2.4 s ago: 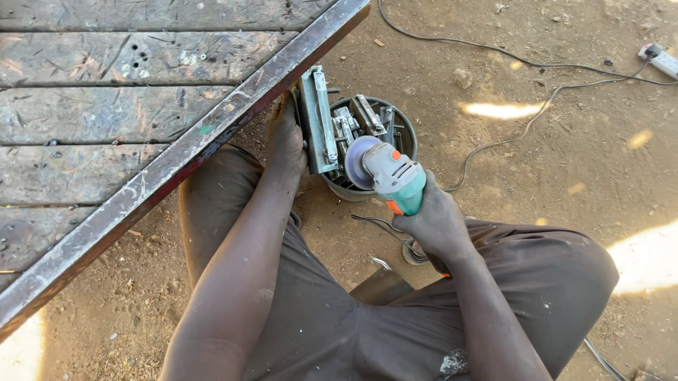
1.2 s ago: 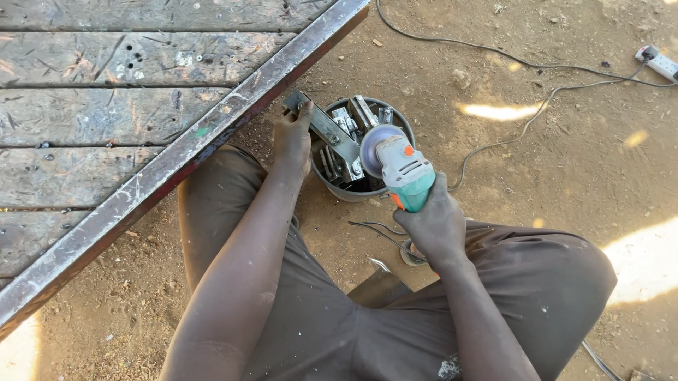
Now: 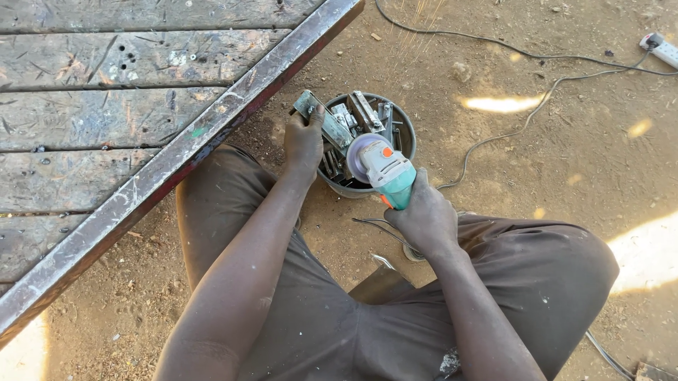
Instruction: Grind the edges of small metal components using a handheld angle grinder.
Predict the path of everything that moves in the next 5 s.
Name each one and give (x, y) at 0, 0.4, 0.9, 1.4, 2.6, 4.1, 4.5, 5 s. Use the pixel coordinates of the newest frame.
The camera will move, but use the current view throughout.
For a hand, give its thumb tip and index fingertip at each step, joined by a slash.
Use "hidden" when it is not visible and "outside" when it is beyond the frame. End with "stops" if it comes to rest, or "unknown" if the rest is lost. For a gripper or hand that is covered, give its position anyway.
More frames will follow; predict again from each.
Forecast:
teal and grey angle grinder: (400, 193) (399, 194) (445, 189) (449, 215) (439, 234) (414, 235) (412, 239) (417, 233)
welded steel angle bracket: (324, 121) (321, 118) (309, 144) (260, 271) (334, 184) (339, 177) stops
left hand: (318, 108)/(316, 115) (314, 99)/(316, 105) (277, 127)/(284, 128) (238, 274)/(218, 269) (317, 145)/(328, 147) (320, 143)/(334, 152) (317, 139)/(331, 146) (318, 148)/(324, 150)
right hand: (392, 215)/(412, 189) (395, 215)/(413, 186) (423, 201)/(454, 177) (429, 232)/(459, 200) (416, 248)/(444, 205) (398, 259)/(408, 215) (397, 266)/(407, 220) (404, 250)/(423, 207)

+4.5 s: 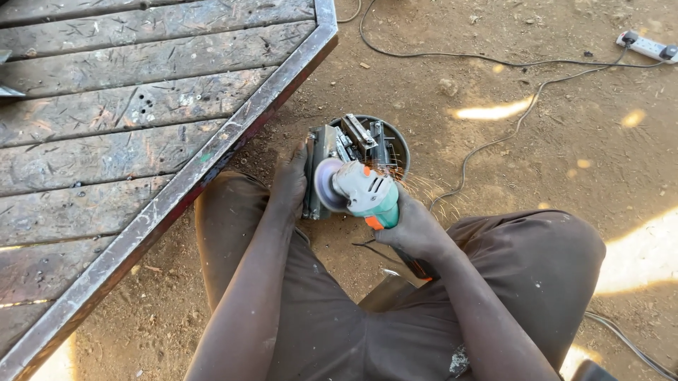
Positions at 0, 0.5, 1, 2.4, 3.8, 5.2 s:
teal and grey angle grinder: (383, 214) (388, 209) (389, 208) (397, 200) (386, 229) (389, 223)
welded steel angle bracket: (320, 173) (326, 175) (323, 172) (331, 171) (307, 152) (305, 156)
left hand: (299, 142)/(313, 148) (304, 152)/(310, 154) (301, 145)/(310, 148) (308, 137)/(322, 150) (280, 126)/(284, 120) (279, 129)/(287, 129)
right hand: (372, 237)/(379, 200) (377, 224)/(392, 186) (374, 222)/(389, 181) (391, 218)/(406, 190) (383, 252)/(376, 216) (388, 248)/(377, 209)

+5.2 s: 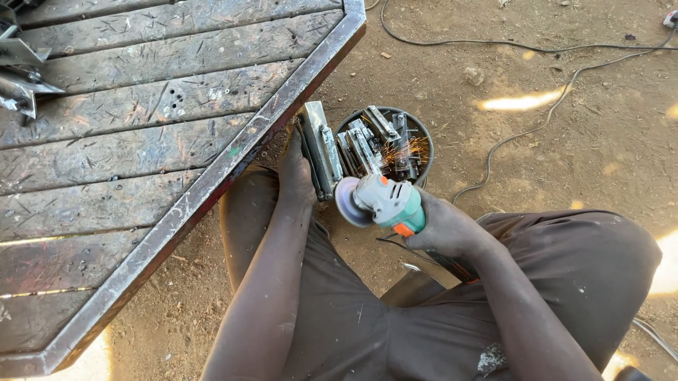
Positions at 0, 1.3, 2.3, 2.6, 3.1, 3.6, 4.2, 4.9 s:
teal and grey angle grinder: (408, 218) (432, 199) (432, 198) (439, 186) (417, 197) (415, 198) (440, 198) (445, 183)
welded steel angle bracket: (320, 149) (333, 135) (336, 136) (333, 142) (327, 151) (328, 151) (336, 152) (348, 126)
left hand: (294, 121)/(302, 121) (308, 131)/(312, 130) (312, 134)/(317, 124) (306, 130)/(306, 127) (305, 129)/(298, 139) (308, 129)/(300, 136) (306, 134)/(310, 128) (330, 97)/(322, 106)
right hand: (406, 244)/(395, 204) (424, 213)/(431, 184) (422, 211)/(426, 184) (427, 206)/(450, 181) (419, 214)/(429, 185) (420, 215)/(429, 187) (430, 204)/(436, 177) (438, 177)/(426, 175)

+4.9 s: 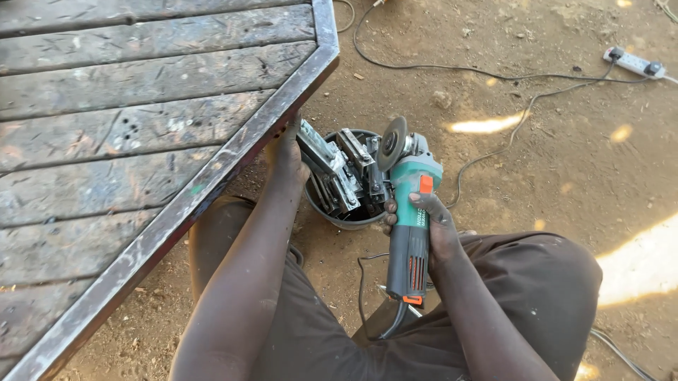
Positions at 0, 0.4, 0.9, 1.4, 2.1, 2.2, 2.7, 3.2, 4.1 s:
teal and grey angle grinder: (411, 206) (389, 216) (394, 213) (394, 216) (409, 209) (409, 207) (402, 204) stops
welded steel angle bracket: (317, 147) (337, 137) (340, 141) (335, 141) (342, 125) (345, 125) (357, 119) stops
left hand: (299, 119)/(291, 128) (321, 111)/(305, 109) (313, 123)/(302, 122) (310, 146)/(304, 143) (320, 122)/(317, 120) (322, 120)/(320, 118) (340, 108)/(331, 114) stops
right hand: (404, 201)/(392, 198) (386, 205)/(372, 208) (382, 210)/(384, 203) (374, 222)/(387, 205) (402, 201)/(394, 202) (408, 200)/(394, 200) (406, 195)/(390, 194) (404, 195)/(389, 190) (400, 197)/(385, 191)

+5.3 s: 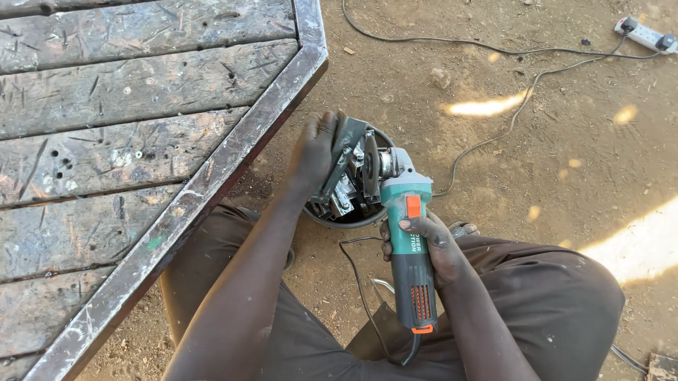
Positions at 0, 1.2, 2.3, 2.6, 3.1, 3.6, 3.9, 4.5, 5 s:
teal and grey angle grinder: (408, 228) (410, 227) (561, 300) (470, 225) (439, 221) (440, 230) (437, 231) (438, 230) (452, 222)
welded steel angle bracket: (341, 157) (351, 172) (351, 160) (358, 152) (358, 177) (368, 159) (361, 167) (360, 168) (348, 161)
left hand: (340, 110)/(344, 132) (354, 132)/(351, 153) (347, 131)/(349, 131) (345, 120)/(357, 128) (363, 143)/(364, 152) (369, 169)/(374, 153) (367, 173)/(377, 161) (369, 168)/(379, 159) (335, 119)/(350, 124)
right hand: (397, 224)/(393, 214) (393, 222)/(401, 208) (598, 248)/(575, 239) (463, 223)/(448, 216) (417, 228)/(445, 207) (420, 226)/(435, 210) (413, 228)/(428, 212) (419, 225)/(434, 209) (437, 210)/(450, 203)

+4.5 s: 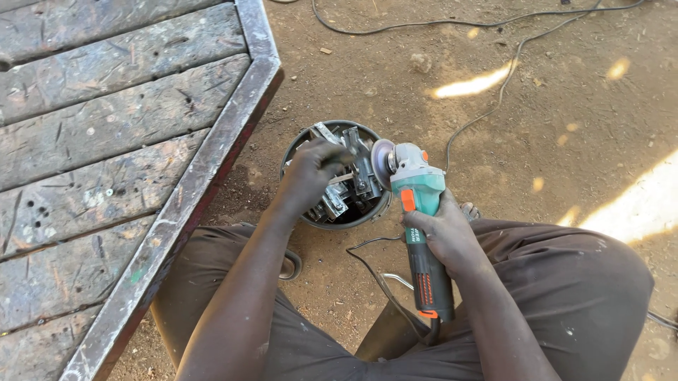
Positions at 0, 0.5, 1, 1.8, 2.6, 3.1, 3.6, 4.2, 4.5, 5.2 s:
teal and grey angle grinder: (422, 220) (434, 210) (429, 207) (407, 210) (397, 212) (406, 226) (455, 240) (395, 220) (388, 220) (411, 216)
welded steel angle bracket: (337, 169) (325, 164) (317, 160) (328, 170) (328, 170) (328, 170) hidden hidden hidden hidden
welded steel angle bracket: hidden hidden hidden outside outside outside (334, 235) (333, 227) (322, 210) (331, 201)
left hand: (344, 168)/(353, 157) (302, 126)/(321, 127) (328, 148)/(309, 143) (296, 219)/(297, 210) outside outside (362, 238)/(318, 209) (316, 212)/(314, 200) (306, 200)/(313, 187) (340, 219)/(331, 209)
right hand: (401, 218)/(416, 199) (416, 201)/(431, 191) (411, 198)/(424, 188) (400, 188)/(398, 186) (393, 191)/(391, 187) (401, 211)/(394, 197) (424, 245)/(455, 210) (383, 241)/(406, 206) (380, 241)/(402, 209) (397, 234)/(420, 202)

